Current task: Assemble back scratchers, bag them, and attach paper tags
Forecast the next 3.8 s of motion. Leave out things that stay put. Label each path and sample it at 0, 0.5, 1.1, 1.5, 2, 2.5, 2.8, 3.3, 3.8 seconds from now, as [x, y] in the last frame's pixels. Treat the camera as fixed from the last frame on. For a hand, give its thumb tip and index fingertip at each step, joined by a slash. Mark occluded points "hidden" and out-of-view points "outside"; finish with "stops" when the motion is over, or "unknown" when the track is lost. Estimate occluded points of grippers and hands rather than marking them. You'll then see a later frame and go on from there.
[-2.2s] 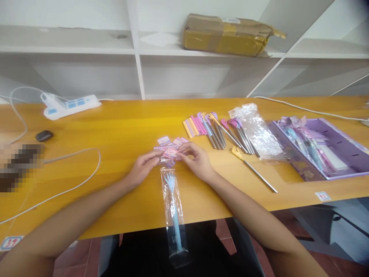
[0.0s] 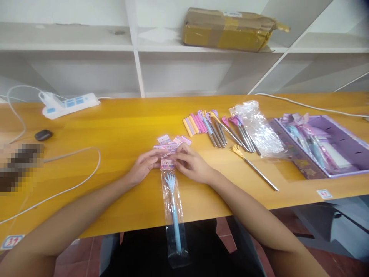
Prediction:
left hand: [158, 158]/[168, 152] [161, 159]/[162, 157] [168, 168]/[166, 159] [169, 171]/[169, 163] [168, 165]/[170, 163] [170, 167]/[168, 166] [170, 167]/[170, 166] [170, 169]/[173, 168] [174, 182]/[173, 163]
right hand: [175, 163]/[166, 159] [178, 157]/[168, 157] [180, 160]/[171, 163] [181, 165]/[171, 166] [180, 167]/[174, 170] [168, 168]/[177, 169] [169, 167]/[177, 170] [177, 171]/[181, 174] [175, 164]/[180, 168]

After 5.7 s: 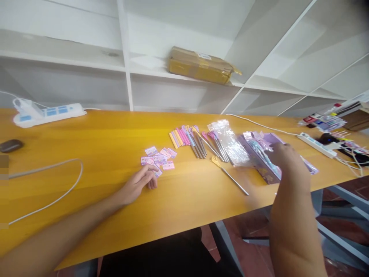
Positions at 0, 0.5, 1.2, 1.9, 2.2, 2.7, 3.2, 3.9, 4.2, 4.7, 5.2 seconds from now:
telescopic metal rod with yellow claw: [206, 142] [206, 142] [205, 138] [181, 144] [180, 145] [186, 147] [196, 155] [190, 157] stops
yellow handle grip: [176, 139] [176, 139] [176, 139] [176, 139] [174, 138] [164, 161] [161, 171] [163, 173] [163, 173] [165, 176] [165, 176]
left hand: [151, 172]/[158, 173] [153, 174]/[157, 177] [149, 193]/[155, 193] [151, 192]/[156, 195] [152, 190]/[155, 195] [156, 178]/[155, 165] [155, 178]/[157, 184] [155, 178]/[156, 187] [154, 178]/[156, 187] [158, 181]/[156, 189] [158, 183]/[157, 190]
right hand: [264, 149]/[267, 149] [221, 127]/[216, 127] [205, 142]/[205, 141] [179, 144]/[182, 140] [178, 144]/[182, 142] [174, 149]/[172, 152] [194, 142]/[179, 152] [191, 143]/[174, 158] [189, 145]/[174, 160] [188, 146]/[178, 162] [186, 148]/[179, 163]

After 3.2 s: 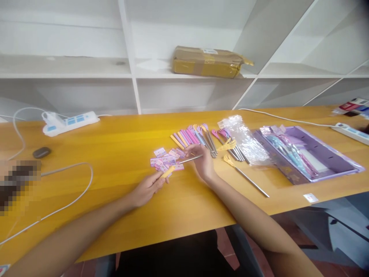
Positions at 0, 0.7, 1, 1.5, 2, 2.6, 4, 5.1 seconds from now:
telescopic metal rod with yellow claw: [205, 155] [198, 157] [198, 158] [200, 158] [200, 159] [200, 158] [194, 161] [185, 170]
yellow handle grip: [168, 172] [170, 174] [170, 174] [172, 177] [172, 177] [173, 176] [170, 178] [171, 180]
left hand: [165, 178]/[167, 184] [165, 179]/[166, 188] [164, 179]/[166, 188] [168, 182]/[166, 190] [168, 183]/[167, 190] [167, 180]/[166, 190] [167, 183]/[167, 192] [168, 184]/[166, 193]
right hand: [202, 141]/[187, 152] [199, 142]/[183, 158] [197, 145]/[183, 161] [196, 146]/[187, 162] [194, 148]/[188, 163] [202, 144]/[184, 161] [215, 135]/[199, 148] [198, 152]/[180, 166]

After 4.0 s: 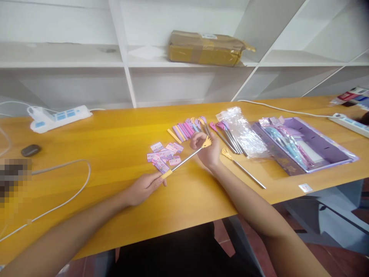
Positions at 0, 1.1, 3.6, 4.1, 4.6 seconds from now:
telescopic metal rod with yellow claw: [191, 155] [182, 165] [286, 171] [282, 168] [263, 156]
yellow handle grip: [166, 175] [167, 176] [166, 195] [167, 194] [166, 191]
left hand: [164, 179]/[164, 187] [165, 180]/[163, 189] [174, 201]/[166, 204] [173, 199]/[164, 203] [172, 195]/[162, 199]
right hand: [213, 128]/[196, 143] [195, 147]/[177, 161] unknown

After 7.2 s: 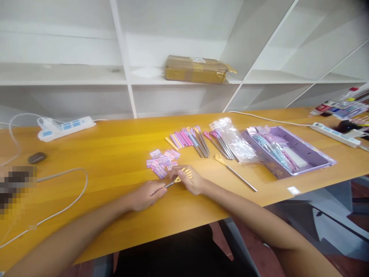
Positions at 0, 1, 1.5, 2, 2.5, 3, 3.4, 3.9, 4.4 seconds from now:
telescopic metal rod with yellow claw: [175, 182] [263, 157] [264, 158] [250, 146] [182, 169] [167, 178] [167, 177] [168, 179] [168, 171]
yellow handle grip: hidden [164, 193] [163, 192] [162, 189] [158, 186] hidden hidden hidden hidden
left hand: [168, 188]/[159, 197] [168, 195]/[157, 204] [167, 195]/[159, 200] [166, 191]/[158, 200] [162, 186]/[156, 197] [164, 186]/[156, 198] [166, 186]/[159, 195] [165, 186]/[158, 198] [163, 179]/[154, 191]

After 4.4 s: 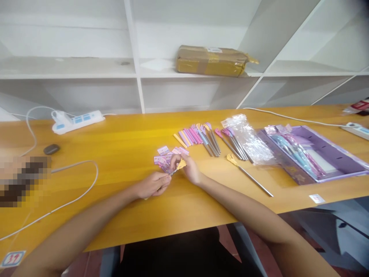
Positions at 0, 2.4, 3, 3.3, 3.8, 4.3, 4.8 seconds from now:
telescopic metal rod with yellow claw: [176, 169] [278, 143] [172, 175] [175, 174] [175, 163] stops
yellow handle grip: hidden [173, 194] [167, 185] [169, 184] [166, 176] stops
left hand: [171, 177]/[162, 188] [176, 197]/[164, 205] [170, 187]/[163, 199] [172, 187]/[163, 198] [168, 177]/[162, 188] stops
right hand: [181, 151]/[173, 169] outside/[303, 77] [176, 152]/[160, 171] [180, 152]/[164, 170] [191, 149]/[195, 154] [247, 142]/[260, 141] [254, 142]/[264, 141]

